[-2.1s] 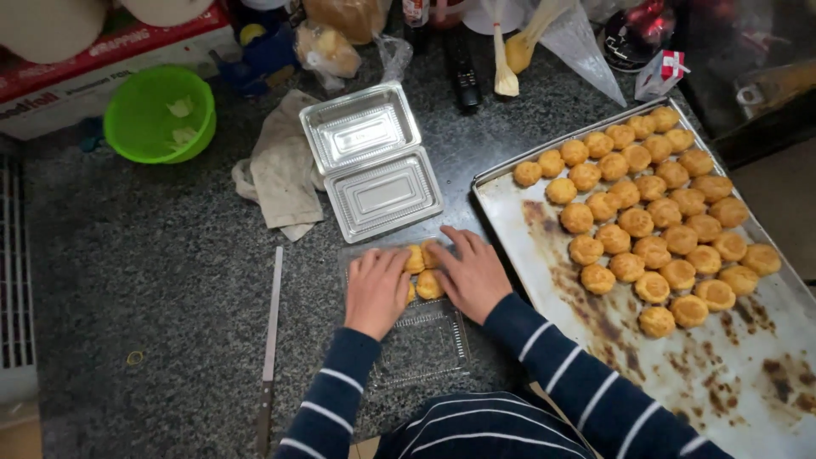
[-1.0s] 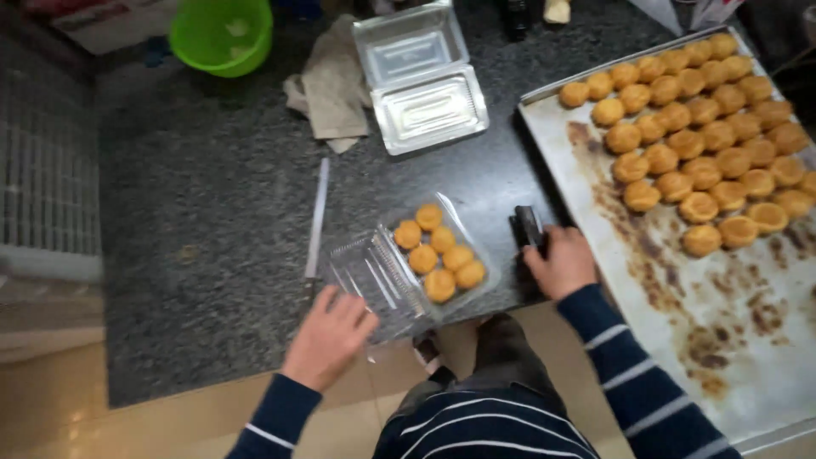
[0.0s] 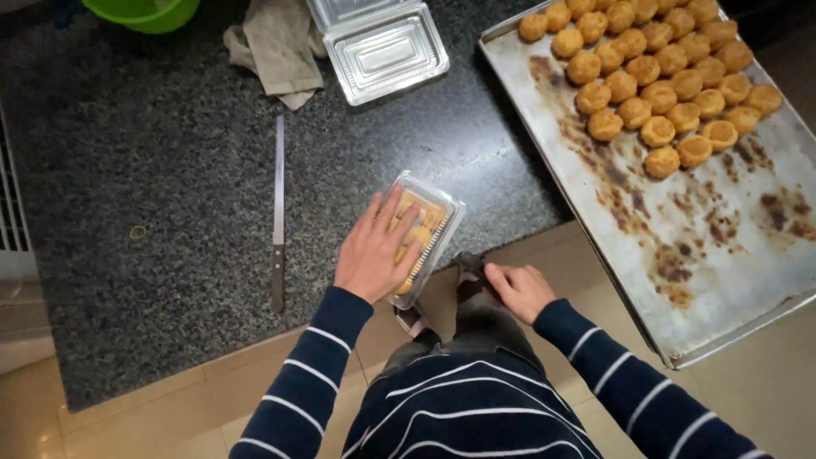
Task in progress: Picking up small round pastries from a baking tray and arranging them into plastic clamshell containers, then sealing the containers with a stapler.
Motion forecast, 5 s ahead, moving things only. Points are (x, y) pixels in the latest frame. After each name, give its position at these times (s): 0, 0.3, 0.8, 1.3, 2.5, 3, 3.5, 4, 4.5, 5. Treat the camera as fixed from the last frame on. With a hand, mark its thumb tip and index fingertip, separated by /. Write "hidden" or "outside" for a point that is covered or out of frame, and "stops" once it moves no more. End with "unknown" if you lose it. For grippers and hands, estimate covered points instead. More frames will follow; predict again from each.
clear plastic clamshell container: (414, 238) (417, 236) (416, 236) (407, 232) (420, 203) (417, 203) (417, 202) (418, 203) (395, 232) (391, 244)
black stapler: (481, 272) (465, 271) (453, 270) (456, 268) (518, 261) (473, 272) (462, 270) (475, 275) (546, 247) (532, 245)
left hand: (421, 244)/(418, 207) (421, 245)/(417, 204) (421, 245)/(415, 205) (413, 234)/(399, 198) (442, 261)/(435, 266) (439, 263)/(439, 270) (439, 264)/(440, 269) (429, 266)/(427, 271) (372, 192)/(361, 187) (456, 217)/(446, 219)
right hand: (487, 264)/(497, 297) (472, 265)/(485, 289) (462, 262)/(475, 289) (469, 262)/(480, 285) (511, 263)/(515, 292) (482, 269)/(487, 298) (472, 266)/(482, 301) (471, 286)/(482, 294) (513, 264)/(505, 234) (507, 253)/(513, 277)

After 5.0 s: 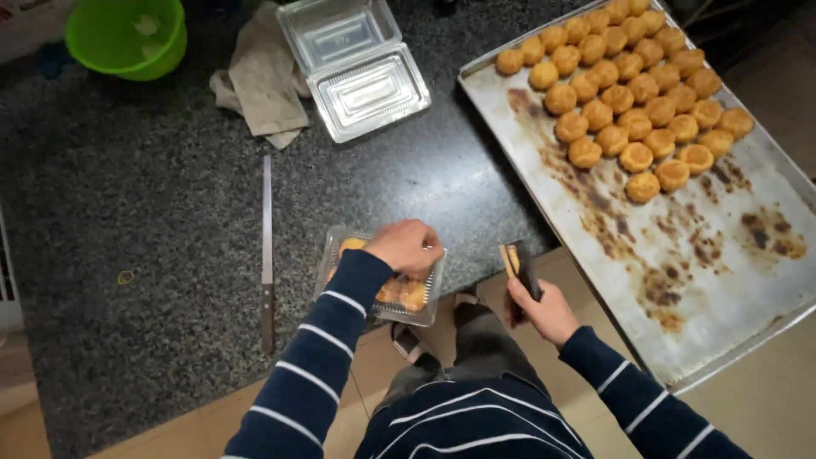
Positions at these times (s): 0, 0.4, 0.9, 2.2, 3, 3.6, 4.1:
clear plastic clamshell container: (381, 275) (380, 274) (382, 274) (375, 271) outside outside hidden
black stapler: (520, 274) (480, 291) (466, 291) (460, 219) (479, 244) stops
left hand: (444, 247)/(436, 248) (450, 259)/(439, 262) (447, 265)/(439, 271) (369, 302)/(370, 313) outside outside unknown
right hand: (497, 280)/(504, 303) (491, 283)/(501, 309) (474, 286)/(490, 309) (462, 222)/(472, 200) outside outside outside

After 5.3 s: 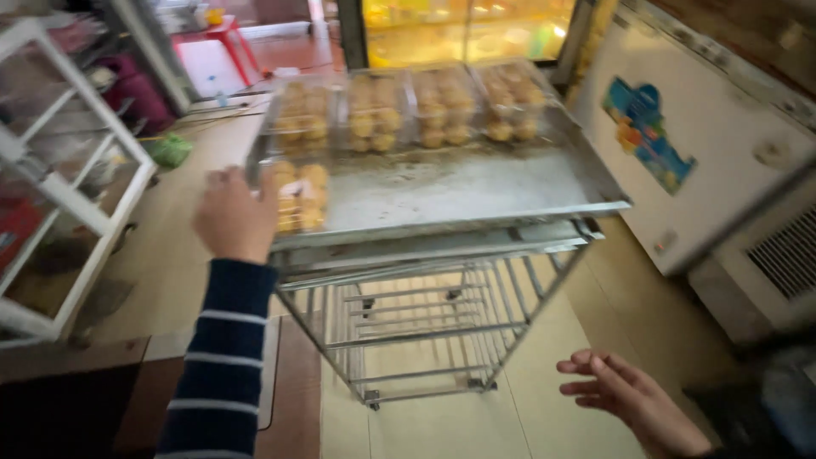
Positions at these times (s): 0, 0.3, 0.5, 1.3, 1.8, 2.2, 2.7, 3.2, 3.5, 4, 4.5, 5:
clear plastic clamshell container: (296, 198) (350, 203) hidden hidden hidden hidden hidden hidden hidden hidden hidden hidden
left hand: (269, 172)/(247, 183) (502, 257)/(499, 233) outside outside outside outside outside outside outside outside outside outside
right hand: (597, 360)/(575, 363) (658, 393)/(631, 391) outside/(739, 403) outside outside outside outside outside outside outside outside outside

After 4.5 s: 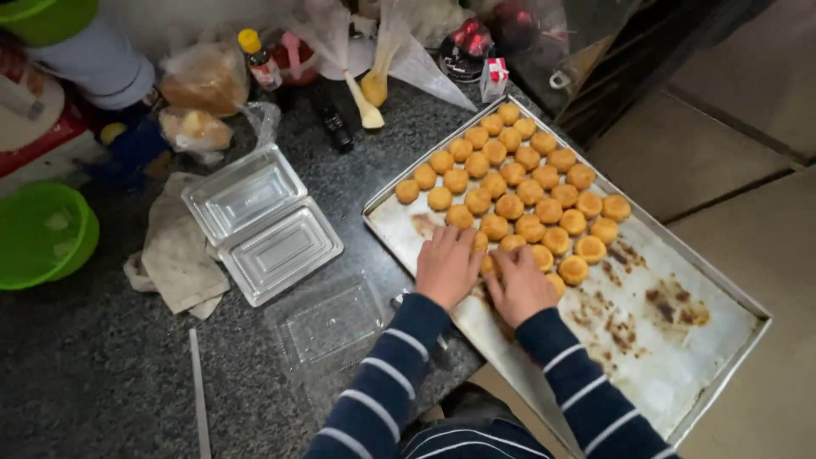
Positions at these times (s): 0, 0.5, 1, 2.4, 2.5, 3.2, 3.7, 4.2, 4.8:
small round pastry: (474, 241) (448, 252) (308, 345) hidden hidden (307, 348) stops
small round pastry: (490, 265) (487, 284) (341, 327) (335, 335) stops
small round pastry: (493, 227) (493, 227) (493, 227) (462, 232) (405, 265) (379, 301) (362, 325) stops
small round pastry: (513, 246) (513, 246) (513, 246) (513, 246) (513, 246) (513, 246) (516, 247) (367, 296) (302, 318)
small round pastry: (553, 286) (553, 286) (553, 286) (553, 286) (553, 286) (553, 286) (551, 297) (456, 277) (325, 308)
left hand: (481, 256)/(470, 238) (456, 259)/(436, 230) (315, 350)/(305, 326) (325, 329)/(319, 316) (337, 332)/(331, 318) (386, 312)/(381, 295) (519, 261)/(516, 237) (374, 302)/(364, 282) (307, 328)/(292, 316)
right hand: (488, 279)/(492, 257) (477, 290)/(487, 269) (335, 336)/(335, 314) (452, 246)/(465, 221) (399, 283)/(411, 255) (472, 288)/(479, 271) (537, 306)/(562, 285) (445, 290)/(458, 263) (313, 323)/(335, 299)

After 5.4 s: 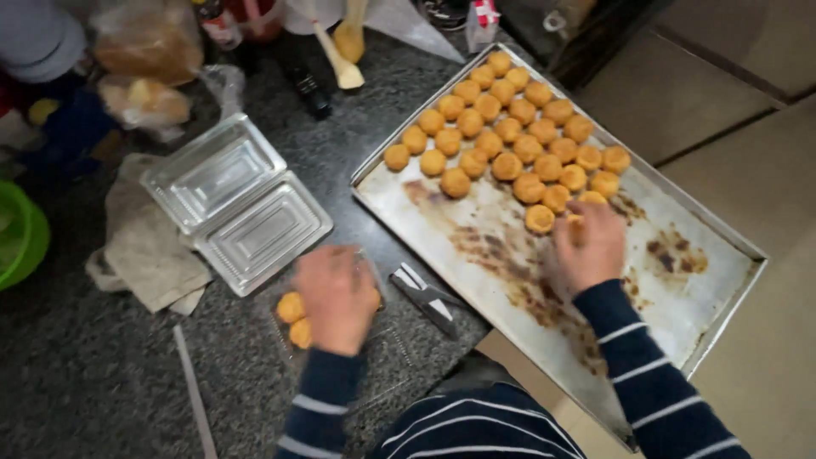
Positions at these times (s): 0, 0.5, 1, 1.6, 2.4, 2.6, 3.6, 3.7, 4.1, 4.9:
black stapler: (425, 298) (425, 298) (425, 298) (425, 298) hidden hidden (411, 289) (415, 294) (436, 330) (448, 421)
clear plastic clamshell container: (347, 342) (347, 342) (347, 342) (347, 342) (347, 342) (347, 342) (347, 342) (347, 346) (312, 432) (347, 424)
small round pastry: (302, 333) (302, 333) (302, 333) (302, 333) (302, 333) (302, 333) (302, 333) (302, 333) (306, 373) hidden
small round pastry: (336, 316) (336, 316) (336, 316) (336, 316) (336, 316) (336, 316) (336, 316) (336, 316) (328, 402) hidden
small round pastry: (362, 303) (362, 303) (362, 303) (362, 303) (362, 303) (362, 303) (362, 303) (362, 303) (350, 432) hidden
small round pastry: (292, 307) (292, 307) (292, 307) (292, 307) (292, 307) (292, 307) (292, 307) (292, 307) (328, 341) hidden
small round pastry: (320, 291) (320, 292) (320, 292) (320, 292) (320, 292) (320, 292) (320, 292) (320, 292) (346, 367) hidden
small round pastry: (539, 218) (532, 224) (525, 230) (408, 265) (342, 272) (342, 276) (345, 282) (345, 282) (364, 386) hidden
small round pastry: (575, 226) (576, 243) (575, 252) (431, 257) (366, 262) (364, 268) (361, 273) (361, 273) (376, 401) hidden
left hand: (365, 268)/(359, 258) (534, 230)/(546, 211) (512, 240)/(527, 220) (421, 284)/(404, 244) (346, 292)/(320, 233) (346, 294)/(326, 243) (399, 400)/(395, 397) (401, 409)/(400, 402) outside (362, 422)/(346, 391)
right hand: (552, 224)/(565, 207) (575, 252)/(582, 215) (575, 272)/(573, 235) (431, 282)/(422, 241) (365, 283)/(355, 246) (367, 287)/(355, 252) (424, 318)/(427, 276) (428, 319)/(432, 276) (432, 311)/(426, 318) (446, 395)/(457, 410)

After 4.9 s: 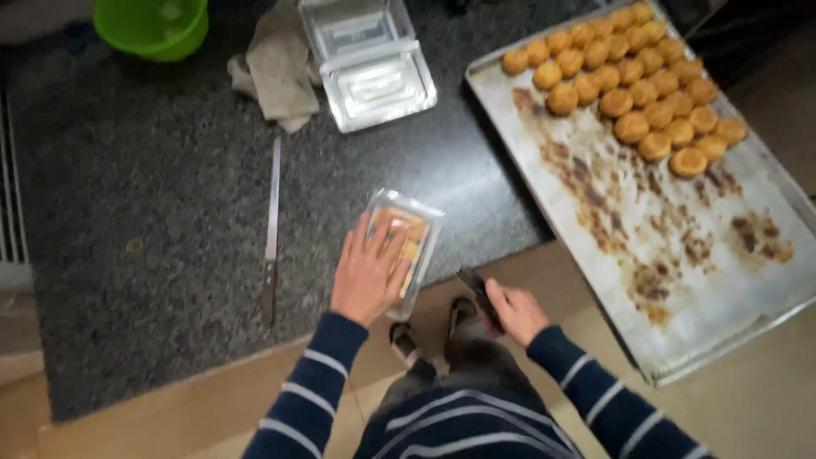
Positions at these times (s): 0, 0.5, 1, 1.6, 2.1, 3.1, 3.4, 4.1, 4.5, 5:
black stapler: (482, 296) (454, 285) (443, 281) (483, 283) (477, 300) (448, 295) (460, 304) (514, 273) (490, 279) (474, 280)
clear plastic clamshell container: (398, 252) (403, 251) (405, 250) (389, 247) (397, 232) (396, 230) (395, 232) (383, 246) (384, 265) (386, 269)
left hand: (411, 257)/(407, 226) (413, 261)/(413, 228) (411, 260)/(412, 227) (378, 255)/(353, 230) (424, 289)/(426, 296) (425, 288)/(427, 292) (416, 294)/(417, 298) (408, 212)/(394, 198) (438, 228)/(433, 231) (452, 245)/(442, 258)
right hand: (486, 277)/(485, 306) (462, 273)/(476, 302) (455, 270)/(472, 303) (497, 269)/(493, 299) (489, 283)/(491, 313) (457, 285)/(479, 317) (470, 290)/(481, 313) (497, 281)/(493, 274) (482, 283)/(496, 309) (481, 272)/(496, 299)

